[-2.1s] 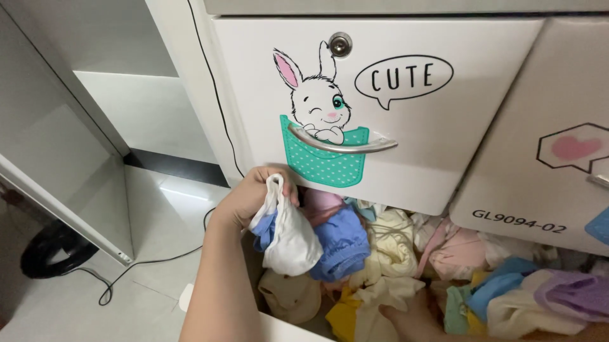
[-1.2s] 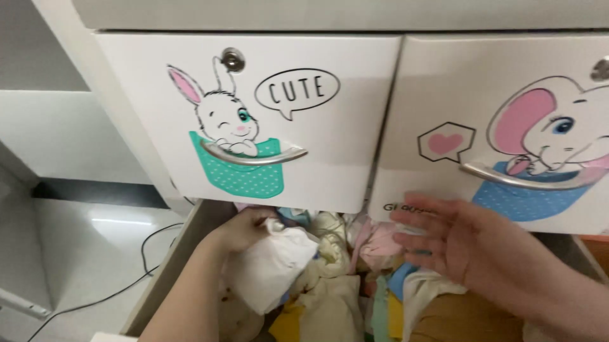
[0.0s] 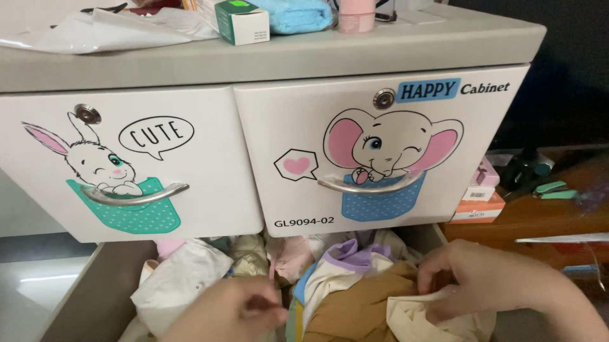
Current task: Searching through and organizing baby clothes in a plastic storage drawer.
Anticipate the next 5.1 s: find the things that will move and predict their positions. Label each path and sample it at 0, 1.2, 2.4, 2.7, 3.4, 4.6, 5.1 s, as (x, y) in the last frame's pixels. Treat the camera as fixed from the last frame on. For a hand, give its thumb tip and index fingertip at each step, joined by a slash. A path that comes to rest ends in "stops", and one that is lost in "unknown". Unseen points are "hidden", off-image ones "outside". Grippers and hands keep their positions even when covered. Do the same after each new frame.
cream shirt with brown sleeves: (433, 318) (334, 245) (245, 314) (211, 307) (145, 291) (94, 281) outside
left hand: (281, 317)/(272, 303) (236, 195)/(275, 207) (195, 276)/(112, 233) (156, 225)/(168, 241) (37, 204)/(39, 191) outside/(53, 91) (18, 208)/(71, 191)
right hand: (428, 317)/(425, 298) (451, 112)/(407, 107) (238, 162)/(225, 163) (160, 193)/(182, 193) (261, 135)/(263, 147) (191, 259)/(173, 185) (252, 263)/(204, 264)

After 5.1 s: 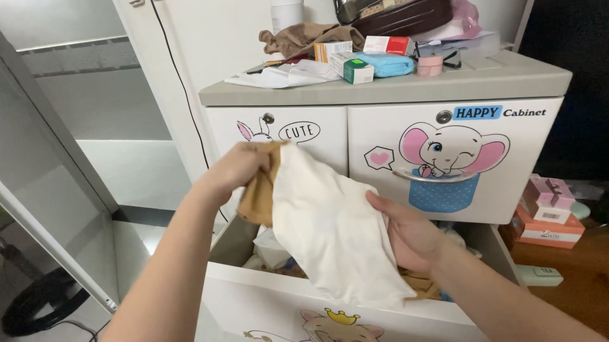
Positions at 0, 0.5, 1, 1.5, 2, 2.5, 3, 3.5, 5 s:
cream shirt with brown sleeves: (324, 223) (343, 208) (348, 211) (332, 207) (326, 255) (327, 284) (332, 272) stops
brown baby shorts: (419, 283) (419, 283) (419, 283) (419, 283) (419, 283) (419, 283) (371, 259) (354, 236) (344, 204)
left hand: (269, 157)/(281, 155) (278, 181)/(335, 180) (328, 180)/(346, 187) (331, 197)/(329, 184) (329, 254)/(335, 253) (311, 294)/(298, 296) (334, 229)/(337, 232) (311, 185)/(319, 172) (305, 142)/(277, 169)
right hand: (368, 194)/(338, 199) (365, 184)/(350, 159) (369, 185)/(368, 172) (340, 194)/(333, 198) (354, 209)/(347, 208) (359, 244)/(349, 240) (349, 223)/(345, 226) (383, 176)/(380, 184) (373, 129)/(391, 130)

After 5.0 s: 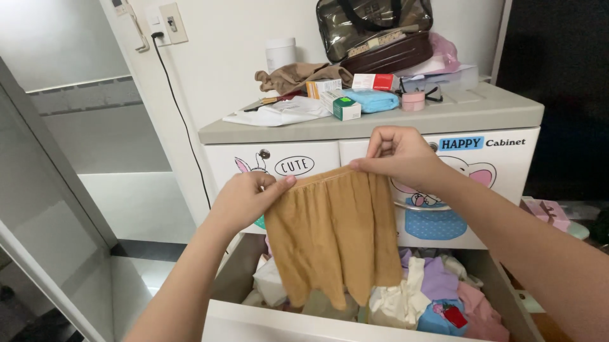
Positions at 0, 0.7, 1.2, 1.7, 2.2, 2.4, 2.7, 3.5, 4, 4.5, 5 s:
brown baby shorts: (333, 236) (337, 252) (331, 243) (339, 241) (332, 250) (334, 249) (336, 279) (320, 309) (333, 312) (329, 321) (339, 302)
cream shirt with purple sleeves: (414, 290) (414, 290) (414, 290) (414, 290) (414, 290) (414, 290) (414, 290) (414, 290) (414, 290) (396, 288) (387, 241)
left hand: (293, 179)/(269, 205) (332, 187)/(325, 190) (308, 195)/(311, 181) (310, 236)/(342, 235) (287, 229)/(315, 215) (312, 220)/(316, 207) (320, 237)/(328, 230) (315, 294)/(314, 276) (326, 322)/(327, 318) (332, 321)/(327, 318) (372, 255)/(378, 254)
right hand: (355, 167)/(371, 167) (332, 161)/(318, 156) (322, 197)/(323, 184) (300, 215)/(307, 208) (316, 221)/(329, 204) (329, 228)/(328, 218) (334, 255)/(328, 249) (334, 298)/(337, 264) (356, 240)/(362, 241) (386, 285)/(378, 271) (368, 214)/(364, 214)

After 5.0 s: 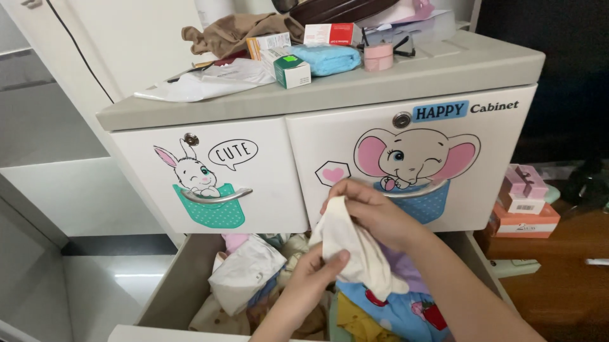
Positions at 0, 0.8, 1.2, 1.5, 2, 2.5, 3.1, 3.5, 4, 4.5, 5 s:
cream shirt with purple sleeves: (357, 249) (271, 253) (297, 294) (317, 291) (295, 293) (271, 309) (291, 262) (343, 288) (280, 259) (271, 254) (277, 247)
left hand: (343, 258)/(352, 252) (220, 218)/(242, 196) (226, 250)/(260, 253) (318, 274)/(292, 231) (297, 226)/(292, 224) (294, 259)/(284, 240) (255, 191)/(248, 195) (374, 171)/(370, 184) (234, 169)/(221, 170) (276, 169)/(275, 134) (258, 166)/(274, 139)
right hand: (337, 208)/(333, 209) (328, 260)/(325, 245) (343, 200)/(327, 191) (345, 211)/(328, 209) (370, 183)/(340, 208) (343, 202)/(329, 205) (333, 125)/(336, 122) (330, 156)/(320, 162) (305, 156)/(313, 154) (283, 90)/(262, 111) (314, 242)/(302, 224)

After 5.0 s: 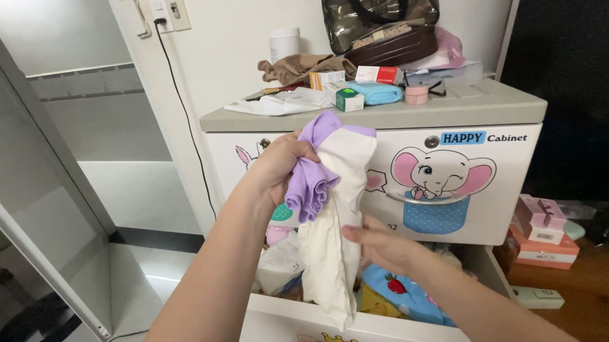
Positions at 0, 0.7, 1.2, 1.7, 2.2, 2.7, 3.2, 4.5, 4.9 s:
cream shirt with purple sleeves: (330, 209) (355, 246) (354, 237) (339, 241) (336, 287) (327, 299) (342, 288) (323, 286) (323, 286)
blue strawberry-print garment: (400, 293) (400, 293) (400, 293) (400, 293) (400, 293) (409, 263) (414, 257) (351, 216) (335, 217)
left hand: (314, 157)/(327, 139) (349, 216)/(351, 200) (333, 197)/(332, 177) (339, 213)/(341, 213) (341, 269)/(344, 274) (313, 304)/(311, 282) (331, 321)/(335, 293) (328, 219)/(333, 213) (315, 222)/(313, 224)
right hand: (347, 224)/(336, 213) (366, 190)/(366, 210) (366, 183)/(353, 188) (371, 197)/(370, 187) (373, 237)/(368, 240) (410, 277)/(406, 265) (418, 269)/(417, 259) (363, 225)/(347, 246) (365, 230)/(373, 245)

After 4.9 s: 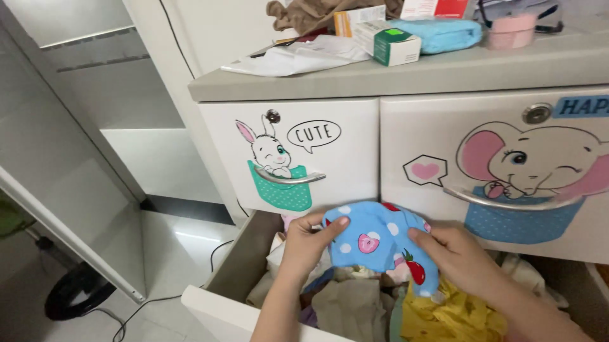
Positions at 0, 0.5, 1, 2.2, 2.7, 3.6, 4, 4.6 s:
blue strawberry-print garment: (379, 242) (386, 242) (421, 234) (395, 274) (447, 251) (491, 252) (502, 253) (502, 253)
yellow baby garment: (452, 318) (452, 318) (452, 318) (452, 318) (452, 318) (442, 330) (484, 334) (462, 328)
left hand: (345, 225)/(343, 226) (328, 207)/(335, 202) (341, 221)/(332, 202) (362, 257)/(383, 224) (417, 293)/(411, 279) (441, 310)/(438, 280) outside/(480, 316) outside/(463, 317)
right hand: (411, 234)/(421, 252) (429, 213)/(418, 213) (432, 212)/(426, 207) (404, 238)/(376, 252) (460, 228)/(436, 218) (470, 231)/(447, 207) (470, 232)/(446, 196) (470, 229)/(446, 196)

